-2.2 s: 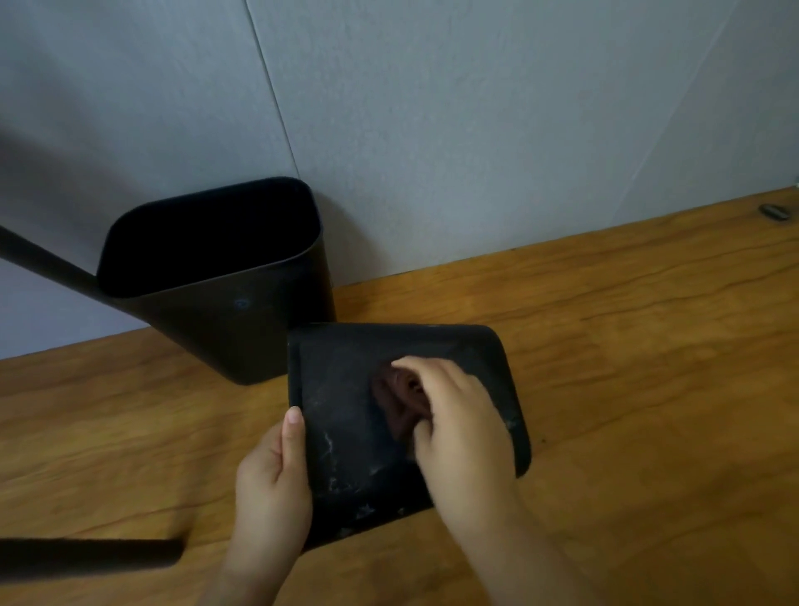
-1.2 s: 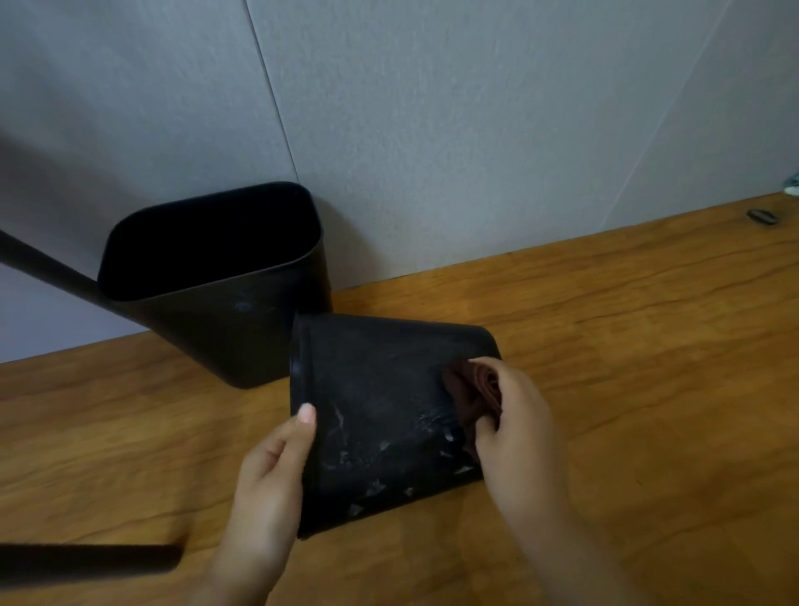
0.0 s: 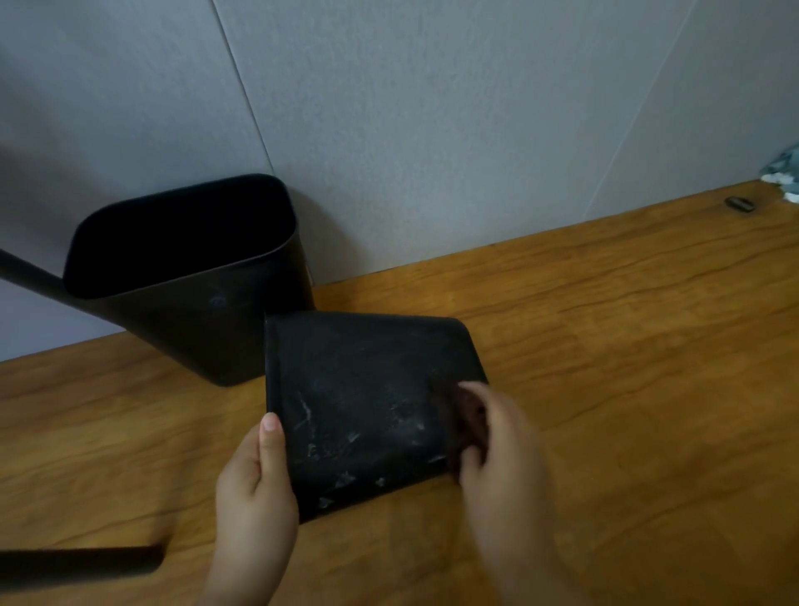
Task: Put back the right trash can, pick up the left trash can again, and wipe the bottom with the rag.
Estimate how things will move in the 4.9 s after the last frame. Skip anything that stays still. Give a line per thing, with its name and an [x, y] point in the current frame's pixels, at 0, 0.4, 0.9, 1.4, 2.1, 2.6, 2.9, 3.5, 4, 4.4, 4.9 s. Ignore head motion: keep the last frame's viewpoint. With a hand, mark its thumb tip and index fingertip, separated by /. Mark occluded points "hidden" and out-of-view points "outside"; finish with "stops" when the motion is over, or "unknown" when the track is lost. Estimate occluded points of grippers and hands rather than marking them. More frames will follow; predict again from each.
small black trash can: [372, 406] [369, 406] [363, 405] [360, 404] [369, 396] [363, 404] [367, 394] [354, 413] [348, 410] [348, 403] [344, 419]
brown rag: [461, 422] [404, 429] [445, 412] [465, 420] [298, 468] [352, 420] [309, 461] [419, 446] [391, 453] [413, 443] [435, 427]
left hand: [271, 403]/[311, 427] [265, 407]/[307, 420] [265, 409]/[309, 430] [263, 408]/[309, 431] [239, 415]/[308, 443] [243, 420]/[307, 447] [241, 414]/[307, 444] [248, 410]/[295, 432] [255, 403]/[306, 425] [310, 450]/[322, 493] [266, 404]/[304, 449]
right hand: [457, 444]/[456, 376] [411, 441]/[402, 370] [436, 428]/[438, 364] [454, 428]/[464, 370] [300, 455]/[289, 376] [348, 418]/[342, 355] [313, 473]/[280, 409] [408, 468]/[402, 393] [388, 470]/[376, 402] [391, 446]/[401, 392] [411, 440]/[427, 380]

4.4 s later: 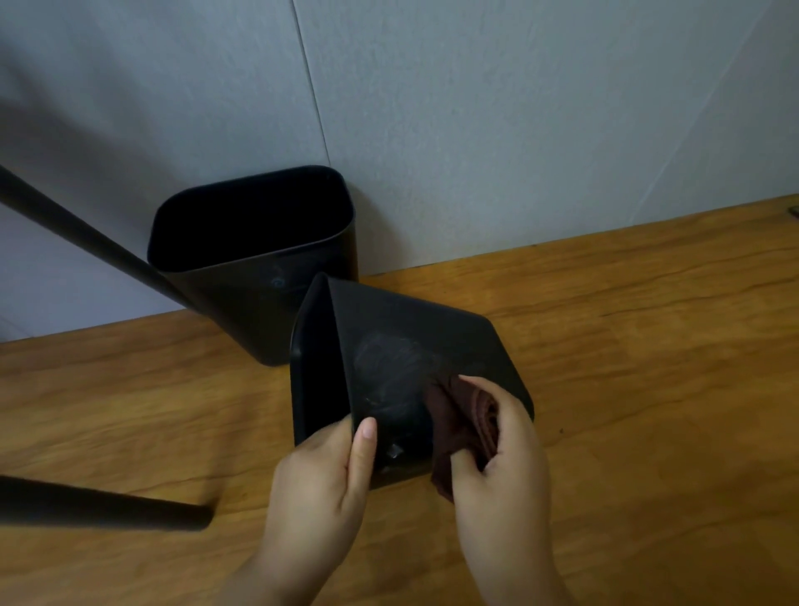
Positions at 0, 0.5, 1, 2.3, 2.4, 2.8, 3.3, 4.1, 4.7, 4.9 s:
small black trash can: [402, 381] [399, 395] [391, 395] [383, 401] [383, 397] [419, 392] [407, 383] [406, 384] [394, 385] [390, 383]
brown rag: [461, 425] [483, 411] [481, 392] [490, 391] [422, 410] [377, 404] [355, 401] [356, 392] [398, 430] [391, 404]
left hand: [369, 420]/[374, 463] [333, 373]/[358, 422] [319, 373]/[347, 423] [274, 361]/[320, 398] [280, 353]/[323, 387] [324, 377]/[369, 400] [308, 360]/[350, 408] [302, 341]/[335, 406] [282, 350]/[320, 398] [287, 345]/[320, 398]
right hand: [438, 427]/[452, 375] [458, 423]/[478, 365] [462, 400]/[477, 347] [473, 401]/[491, 347] [411, 434]/[417, 356] [377, 435]/[368, 354] [366, 430]/[342, 351] [376, 410]/[344, 344] [392, 438]/[376, 386] [402, 424]/[378, 360]

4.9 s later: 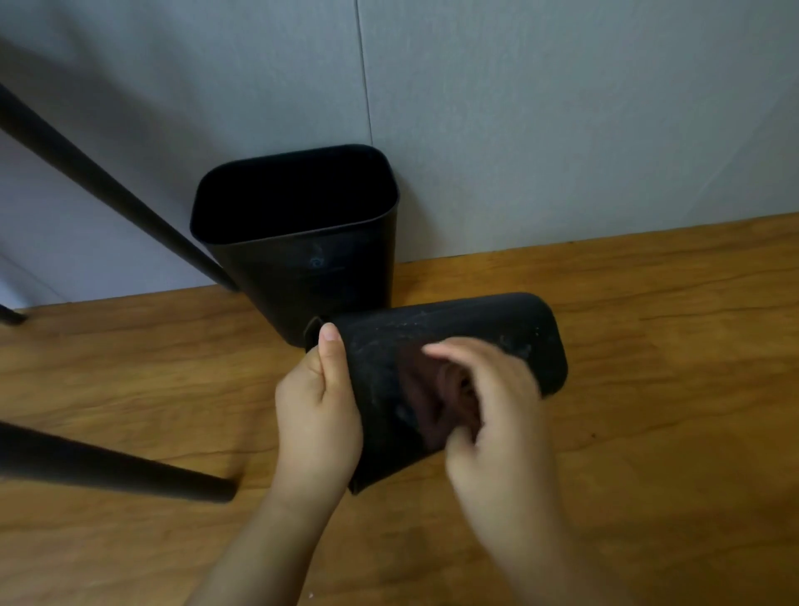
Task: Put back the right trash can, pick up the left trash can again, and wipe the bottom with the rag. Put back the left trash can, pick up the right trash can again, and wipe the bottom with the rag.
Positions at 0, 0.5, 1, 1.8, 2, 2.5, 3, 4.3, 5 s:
small black trash can: [434, 372] [444, 381] [425, 382] [429, 377] [424, 379] [438, 378] [442, 365] [517, 287] [655, 304]
brown rag: [437, 394] [429, 404] [449, 397] [473, 407] [433, 416] [375, 468] [547, 302] [696, 242] [684, 244]
left hand: [334, 324]/[359, 382] [338, 338]/[363, 381] [313, 335]/[353, 374] [313, 330]/[349, 367] [304, 331]/[344, 371] [329, 318]/[351, 377] [401, 311]/[409, 330] [582, 386]/[560, 366] [624, 192]/[639, 157]
right hand: [447, 415]/[425, 347] [442, 431]/[418, 359] [456, 429]/[440, 354] [465, 436]/[471, 362] [446, 447]/[429, 367] [391, 494]/[365, 414] [529, 290]/[551, 255] [740, 175]/[681, 162] [765, 75]/[644, 119]

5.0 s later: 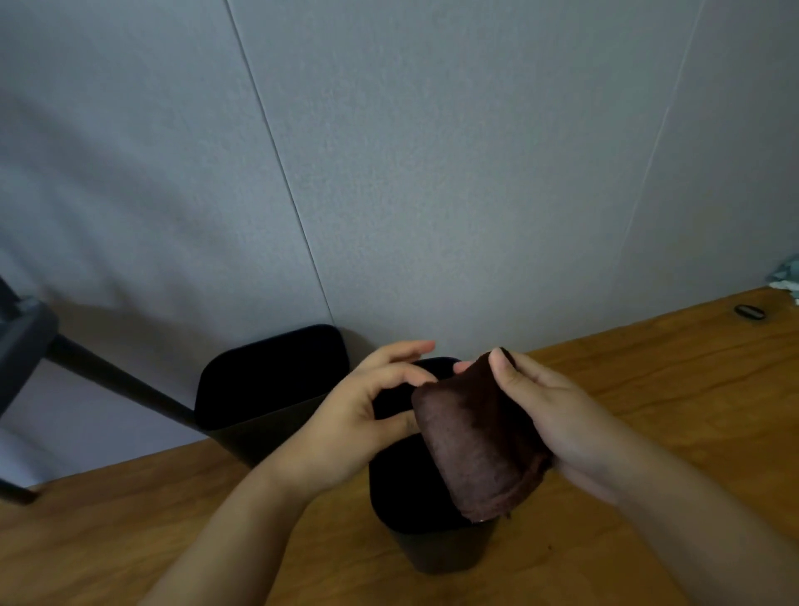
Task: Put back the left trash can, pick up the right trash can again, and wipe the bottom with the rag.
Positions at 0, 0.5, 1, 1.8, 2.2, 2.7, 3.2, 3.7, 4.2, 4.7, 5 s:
small black trash can: [431, 481] [431, 481] [431, 481] [431, 481] [431, 481] [431, 445] [474, 516] [410, 529] [393, 531] [389, 540] [384, 530]
brown rag: [477, 440] [415, 447] [419, 426] [432, 355] [423, 413] [522, 399] [555, 404] [450, 464] [417, 470] [419, 508] [434, 480]
left hand: [436, 417]/[446, 391] [366, 401]/[380, 408] [354, 405]/[378, 402] [382, 355]/[423, 344] [408, 393]/[407, 372] [524, 524]/[491, 506] [423, 428]/[425, 463] [335, 465]/[363, 483] [319, 489]/[355, 512] [307, 490]/[343, 506] [300, 481]/[333, 496]
right hand: [490, 353]/[453, 362] [464, 369]/[451, 389] [451, 398]/[470, 368] [400, 373]/[433, 328] [417, 372]/[409, 363] [541, 341]/[526, 344] [580, 350]/[565, 355] [440, 452]/[440, 400] [418, 471]/[403, 424] [418, 525]/[395, 461] [428, 497]/[418, 439]

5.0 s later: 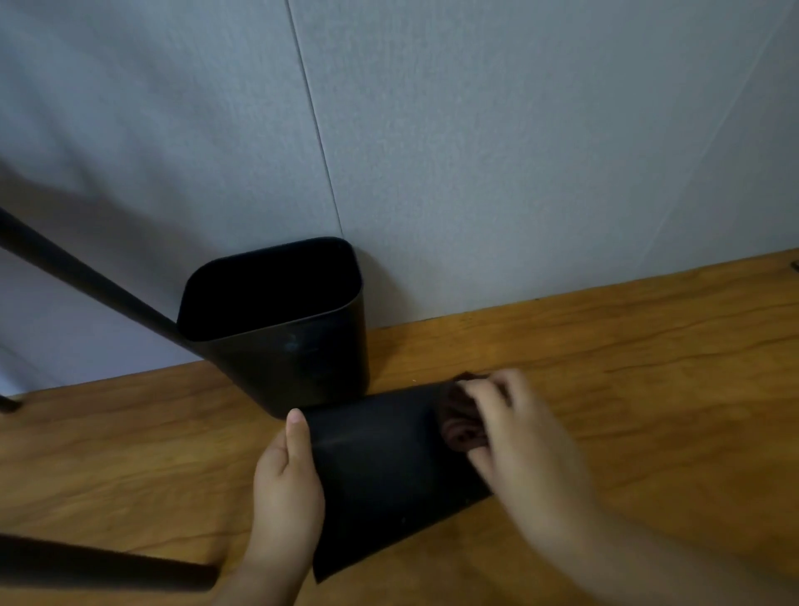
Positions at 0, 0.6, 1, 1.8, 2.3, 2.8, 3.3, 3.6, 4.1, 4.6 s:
small black trash can: [399, 465] [407, 450] [398, 439] [388, 420] [375, 416] [386, 412] [374, 429] [371, 443] [378, 450] [376, 452]
brown rag: [463, 414] [409, 465] [502, 401] [438, 425] [405, 421] [368, 451] [436, 413] [488, 381] [492, 388] [466, 398]
left hand: [301, 403]/[340, 424] [299, 390]/[335, 410] [293, 384]/[329, 406] [324, 424]/[335, 413] [308, 420]/[339, 451] [302, 420]/[337, 447] [282, 416]/[320, 439] [266, 422]/[302, 445] [272, 418]/[304, 438] [271, 406]/[304, 429]
right hand: [454, 432]/[447, 365] [417, 517]/[396, 430] [503, 427]/[500, 370] [426, 448]/[427, 385] [404, 444]/[393, 375] [371, 482]/[350, 413] [434, 435]/[427, 374] [486, 406]/[488, 353] [485, 412]/[491, 357] [458, 425]/[462, 365]

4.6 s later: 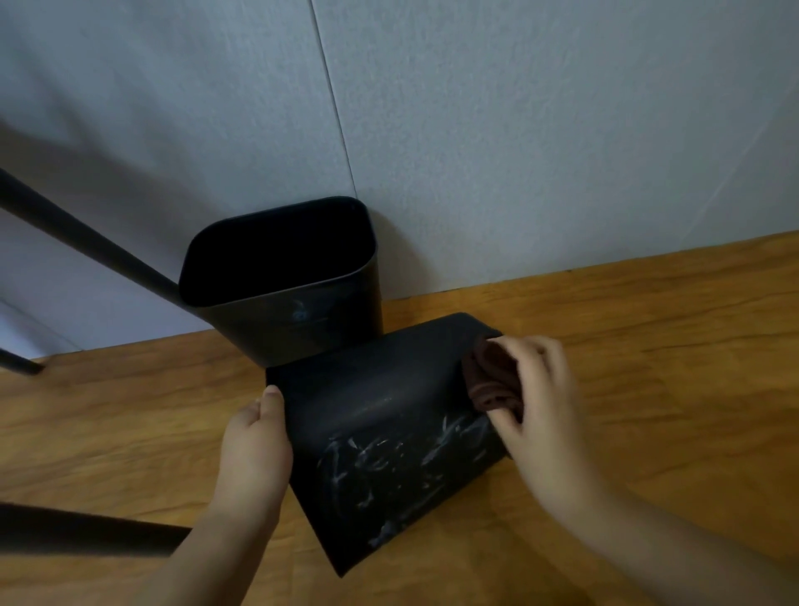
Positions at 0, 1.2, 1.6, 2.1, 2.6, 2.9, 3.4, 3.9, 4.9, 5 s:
small black trash can: [390, 431] [407, 418] [409, 431] [408, 433] [398, 444] [405, 441] [396, 446] [390, 461] [397, 451] [397, 451]
brown rag: [492, 376] [362, 421] [360, 441] [376, 464] [437, 421] [374, 481] [423, 440] [456, 376] [458, 387] [425, 434]
left hand: [277, 378]/[313, 404] [317, 394]/[364, 406] [310, 392]/[360, 408] [308, 392]/[359, 401] [299, 398]/[345, 400] [302, 398]/[349, 416] [298, 403]/[341, 414] [287, 404]/[331, 419] [291, 397]/[331, 423] [289, 399]/[326, 425]
right hand: [481, 405]/[488, 339] [374, 447]/[350, 374] [378, 460]/[342, 398] [404, 485]/[352, 432] [450, 445]/[418, 385] [397, 501]/[348, 452] [438, 462]/[404, 401] [458, 400]/[445, 340] [461, 413]/[447, 352] [446, 451]/[409, 397]

